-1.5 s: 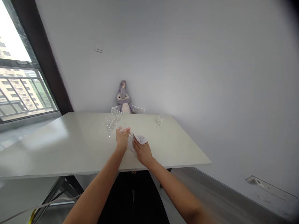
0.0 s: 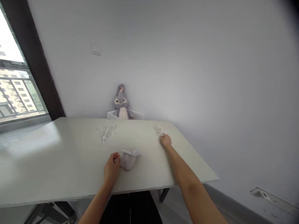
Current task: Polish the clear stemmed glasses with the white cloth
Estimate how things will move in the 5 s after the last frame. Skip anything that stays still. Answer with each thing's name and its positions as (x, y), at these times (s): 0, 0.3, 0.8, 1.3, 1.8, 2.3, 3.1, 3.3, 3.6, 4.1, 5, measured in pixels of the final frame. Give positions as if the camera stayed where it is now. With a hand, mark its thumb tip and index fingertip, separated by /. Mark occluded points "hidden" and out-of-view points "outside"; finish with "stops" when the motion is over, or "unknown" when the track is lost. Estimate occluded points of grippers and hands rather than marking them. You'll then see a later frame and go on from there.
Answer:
white cloth: (129, 159) (129, 159) (129, 161) (148, 158) (135, 154) (136, 167) (137, 166) (134, 168) (141, 164) (151, 172) (143, 162)
clear stemmed glass: (103, 138) (103, 138) (103, 137) (117, 140) (127, 145) (133, 149) (136, 152) (137, 155) (143, 150) (145, 158) (142, 156)
left hand: (119, 157)/(118, 154) (114, 156)/(113, 153) (93, 138)/(100, 137) (112, 138)/(114, 139) (130, 146)/(127, 143) (132, 154)/(134, 143) (136, 154)/(139, 145) (136, 153)/(139, 147) (132, 153)/(132, 146) (137, 161)/(138, 157) (135, 161)/(137, 156)
right hand: (162, 137)/(161, 139) (163, 138)/(164, 137) (135, 160)/(133, 156) (156, 146)/(153, 149) (133, 155)/(132, 145) (138, 154)/(133, 152) (141, 155)/(136, 155) (137, 163)/(134, 157) (145, 156)/(142, 156) (152, 163)/(148, 163) (151, 143)/(144, 150)

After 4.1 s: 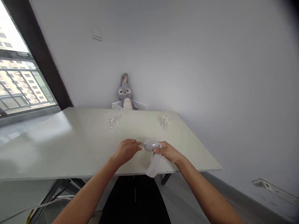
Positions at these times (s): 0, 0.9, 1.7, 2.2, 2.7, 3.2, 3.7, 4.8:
white cloth: (154, 158) (147, 149) (149, 140) (139, 140) (143, 140) (143, 151) (143, 141) (120, 149)
clear stemmed glass: (149, 146) (146, 144) (143, 134) (141, 132) (135, 134) (137, 139) (130, 152) (148, 136)
left hand: (141, 148)/(142, 144) (139, 148)/(141, 143) (139, 142)/(141, 145) (138, 138)/(138, 138) (143, 136)/(132, 129) (145, 145)/(137, 131) (141, 153)/(132, 141) (147, 143)/(137, 129)
right hand: (155, 150)/(152, 150) (154, 131)/(148, 138) (145, 144)/(148, 138) (140, 141)/(137, 144) (144, 143)/(141, 141) (142, 149)/(143, 142) (144, 142)/(144, 140) (151, 136)/(150, 136)

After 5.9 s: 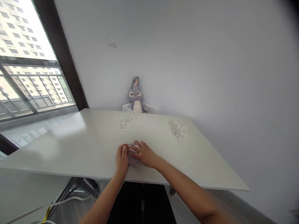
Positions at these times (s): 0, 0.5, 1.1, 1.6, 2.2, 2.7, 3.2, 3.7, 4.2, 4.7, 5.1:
white cloth: (134, 156) (154, 140) (164, 134) (148, 140) (146, 136) (150, 143) (150, 143) (151, 142) (151, 142) (149, 144) (156, 141)
clear stemmed glass: (122, 124) (121, 124) (136, 124) (142, 130) (142, 130) (147, 132) (147, 133) (148, 133) (148, 133) (148, 134) (152, 133)
left hand: (124, 147)/(127, 145) (116, 126)/(118, 127) (133, 124)/(134, 124) (144, 131)/(142, 127) (143, 131)/(142, 127) (147, 136)/(148, 128) (148, 136)/(149, 130) (148, 136)/(149, 129) (148, 135)/(148, 130) (146, 132)/(149, 131) (147, 137)/(149, 131)
right hand: (138, 155)/(132, 155) (160, 133)/(158, 135) (165, 132)/(164, 132) (150, 136)/(148, 134) (146, 139)/(147, 131) (153, 134)/(149, 135) (152, 134)/(150, 138) (154, 133)/(152, 137) (153, 134)/(150, 138) (148, 139)/(148, 141) (154, 134)/(154, 137)

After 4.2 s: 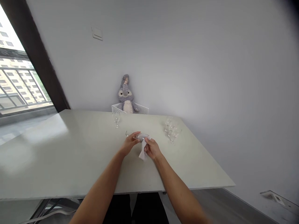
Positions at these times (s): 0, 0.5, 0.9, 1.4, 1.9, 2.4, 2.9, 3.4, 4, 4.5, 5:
white cloth: (143, 147) (141, 149) (148, 145) (156, 148) (149, 137) (144, 135) (145, 137) (139, 140) (148, 139) (145, 155) hidden
clear stemmed glass: (140, 137) (139, 137) (144, 137) (150, 148) (147, 139) (144, 135) (149, 133) (130, 136) (133, 136) (140, 140) (134, 136)
left hand: (139, 139)/(140, 133) (138, 136)/(140, 134) (138, 140)/(140, 134) (146, 152)/(146, 155) (145, 148)/(142, 151) (141, 141)/(141, 138) (144, 141)/(144, 136) unknown
right hand: (144, 138)/(142, 142) (139, 144)/(139, 145) (146, 138)/(146, 140) (163, 151)/(163, 154) (146, 147)/(143, 142) (151, 131)/(145, 132) (146, 137)/(143, 137) (137, 149)/(136, 140) (142, 142)/(141, 136) (140, 144)/(140, 148) unknown

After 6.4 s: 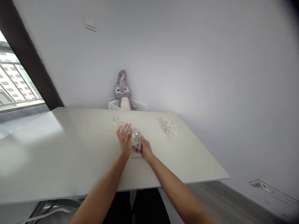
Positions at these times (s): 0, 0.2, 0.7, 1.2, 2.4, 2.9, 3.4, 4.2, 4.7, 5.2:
white cloth: (136, 144) (140, 145) (127, 148) (136, 148) (137, 147) (146, 145) (135, 145) (136, 141) (136, 144) (134, 144)
clear stemmed glass: (126, 131) (124, 131) (146, 141) (177, 136) stops
clear stemmed glass: (114, 116) (114, 116) (114, 116) (114, 116) (113, 116) (132, 126) (133, 131) (136, 133) stops
left hand: (131, 131)/(124, 126) (132, 132)/(122, 126) (149, 147)/(143, 132) (146, 144)/(145, 137) (106, 117)/(112, 116) (129, 126)/(129, 123) (135, 132)/(134, 127) (134, 132)/(136, 129) stops
right hand: (143, 136)/(135, 141) (134, 145)/(132, 148) (143, 138)/(142, 139) (172, 141)/(173, 145) (137, 147)/(136, 149) (145, 126)/(145, 129) (135, 141)/(135, 134) (137, 141)/(135, 141) (138, 137)/(136, 138) (136, 140)/(135, 140)

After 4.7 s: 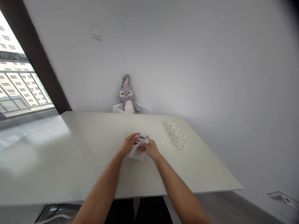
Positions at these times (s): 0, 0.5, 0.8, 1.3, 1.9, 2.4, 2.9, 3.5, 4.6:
white cloth: (139, 148) (138, 149) (140, 148) (143, 146) (147, 144) (144, 136) (151, 141) (142, 142) (135, 157)
clear stemmed glass: (139, 138) (139, 139) (139, 138) (144, 137) (146, 139) (143, 138) (149, 140) (142, 133) (137, 139)
left hand: (139, 137)/(140, 134) (137, 136)/(140, 134) (139, 137)/(140, 131) (137, 140)/(140, 135) (136, 141)/(137, 138) (135, 141)/(135, 142) (143, 143)/(143, 139) (140, 142)/(141, 136) (130, 134)/(136, 128)
right hand: (141, 142)/(139, 142) (139, 144)/(138, 144) (141, 143)/(139, 141) (145, 142)/(144, 142) (152, 143)/(148, 141) (141, 144)/(138, 141) (156, 133)/(153, 134) (145, 139)/(143, 136) (138, 148)/(136, 150)

